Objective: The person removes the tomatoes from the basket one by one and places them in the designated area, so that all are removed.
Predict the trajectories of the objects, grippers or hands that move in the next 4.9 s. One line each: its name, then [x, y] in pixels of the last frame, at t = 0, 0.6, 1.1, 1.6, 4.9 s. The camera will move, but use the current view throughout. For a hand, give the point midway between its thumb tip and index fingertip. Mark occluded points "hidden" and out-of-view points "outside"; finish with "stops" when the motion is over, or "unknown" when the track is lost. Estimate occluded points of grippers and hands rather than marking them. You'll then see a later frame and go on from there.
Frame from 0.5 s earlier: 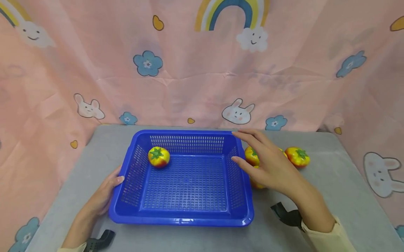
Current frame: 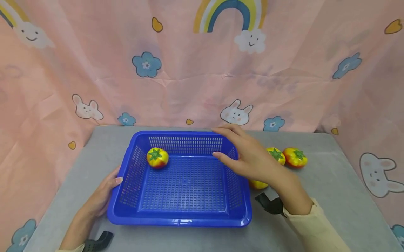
right hand: [219, 143] [190, 150] [180, 152] [173, 153] [163, 157]

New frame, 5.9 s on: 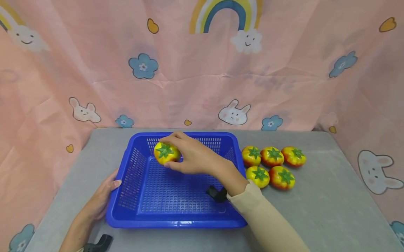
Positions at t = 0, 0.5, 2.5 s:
yellow-red tomato with green stem: [167, 153] [179, 152] [239, 158]
right hand: [169, 153] [182, 154] [242, 158]

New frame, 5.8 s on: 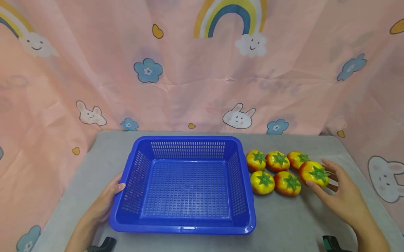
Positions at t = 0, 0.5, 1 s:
yellow-red tomato with green stem: [314, 174] [318, 180] [313, 183]
right hand: [318, 170] [319, 177] [314, 181]

